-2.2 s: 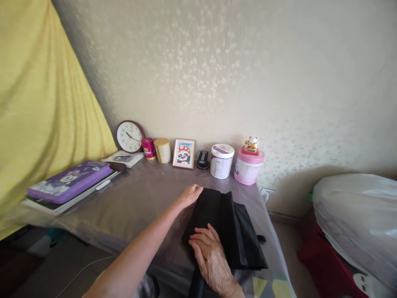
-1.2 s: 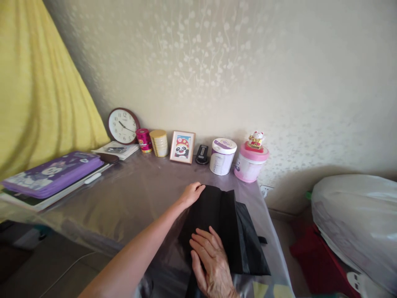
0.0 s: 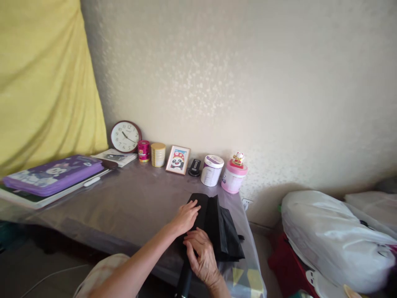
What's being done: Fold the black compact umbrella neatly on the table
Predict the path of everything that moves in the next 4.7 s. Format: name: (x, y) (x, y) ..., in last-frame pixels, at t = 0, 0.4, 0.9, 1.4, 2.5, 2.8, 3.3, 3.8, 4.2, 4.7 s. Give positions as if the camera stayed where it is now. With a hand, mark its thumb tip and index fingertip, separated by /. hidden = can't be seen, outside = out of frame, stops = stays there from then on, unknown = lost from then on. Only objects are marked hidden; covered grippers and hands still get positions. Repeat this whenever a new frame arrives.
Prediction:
left hand: (198, 212)/(203, 206) (197, 228)/(204, 220) (193, 242)/(196, 228) (190, 243)/(193, 230) (205, 227)/(212, 222) (206, 214)/(212, 210) (199, 199)/(199, 192) (202, 229)/(206, 222) (199, 247)/(199, 227) (193, 259)/(194, 227)
right hand: (190, 242)/(183, 245) (213, 254)/(216, 238) (212, 240)/(223, 228) (202, 220)/(202, 212) (186, 246)/(178, 238) (188, 243)/(179, 236) (187, 244)/(178, 237) (179, 266)/(168, 260) (232, 249)/(237, 236) (213, 241)/(220, 230)

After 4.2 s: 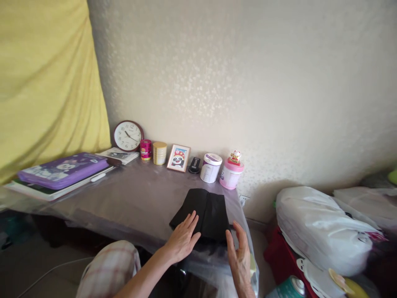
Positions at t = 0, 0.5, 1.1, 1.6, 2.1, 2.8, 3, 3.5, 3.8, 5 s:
left hand: (199, 234)/(199, 217) (193, 244)/(194, 217) (193, 244)/(193, 219) (192, 246)/(195, 225) unknown
right hand: (228, 234)/(233, 224) (211, 228)/(218, 219) (199, 216)/(202, 208) (189, 223)/(189, 213) (187, 233)/(183, 221) (189, 231)/(183, 223) (189, 232)/(182, 223) (189, 231)/(182, 222) (189, 231)/(182, 222) (224, 226)/(227, 220)

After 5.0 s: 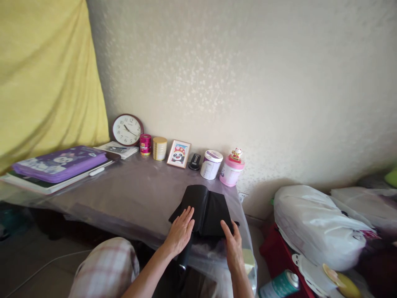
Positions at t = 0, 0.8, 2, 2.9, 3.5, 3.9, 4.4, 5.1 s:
left hand: (193, 220)/(193, 209) (190, 221)/(192, 213) (211, 222)/(219, 220) (200, 189)/(202, 188) (199, 210)/(202, 205) (195, 217)/(196, 209) (197, 232)/(193, 208) (194, 229)/(187, 209)
right hand: (225, 222)/(227, 217) (197, 218)/(198, 208) (189, 229)/(186, 219) (189, 233)/(182, 223) (187, 233)/(180, 224) (191, 235)/(184, 228) (224, 226)/(228, 220) (208, 222)/(211, 217)

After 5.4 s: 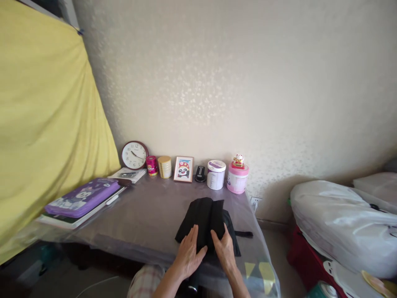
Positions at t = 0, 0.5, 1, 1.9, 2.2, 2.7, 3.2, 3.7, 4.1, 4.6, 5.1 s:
left hand: (205, 247)/(197, 227) (206, 255)/(198, 230) (192, 257)/(194, 241) (209, 223)/(217, 223) (211, 213)/(216, 213) (207, 206)/(210, 201) (202, 220)/(207, 215) (201, 237)/(200, 225) (201, 239)/(200, 224) stops
right hand: (214, 230)/(217, 220) (199, 226)/(198, 218) (196, 240)/(191, 233) (197, 245)/(190, 243) (195, 245)/(189, 238) (197, 246)/(191, 241) (198, 246)/(192, 242) (221, 231)/(218, 227) (235, 233)/(237, 231) (233, 231)/(234, 228) (227, 229)/(232, 224)

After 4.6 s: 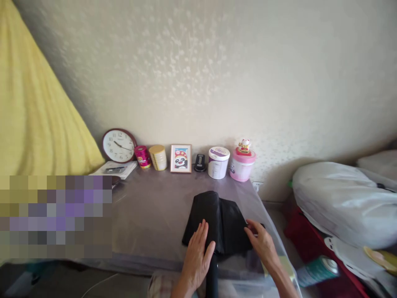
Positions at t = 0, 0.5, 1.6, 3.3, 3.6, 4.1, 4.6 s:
left hand: (211, 242)/(207, 223) (210, 242)/(207, 224) (198, 238)/(200, 223) (220, 214)/(226, 211) (212, 221)/(214, 213) (206, 239)/(207, 225) (214, 259)/(204, 227)
right hand: (246, 227)/(245, 222) (242, 228)/(244, 218) (211, 246)/(204, 235) (210, 246)/(204, 245) (209, 246)/(202, 242) (218, 244)/(211, 243) (246, 224)/(244, 221)

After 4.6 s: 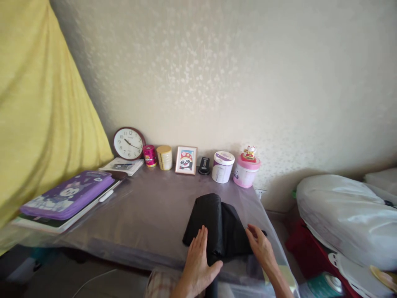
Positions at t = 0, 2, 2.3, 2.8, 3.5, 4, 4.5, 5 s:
left hand: (215, 261)/(206, 229) (209, 267)/(207, 228) (210, 266)/(207, 228) (209, 266)/(205, 229) (212, 265)/(206, 238) (205, 261)/(205, 239) (230, 236)/(234, 232) (218, 203)/(221, 199)
right hand: (248, 230)/(246, 227) (245, 225)/(242, 226) (241, 223)/(237, 225) (224, 208)/(221, 204) (205, 214)/(202, 211) (200, 235)/(195, 237) (198, 248)/(191, 243) (197, 250)/(191, 254)

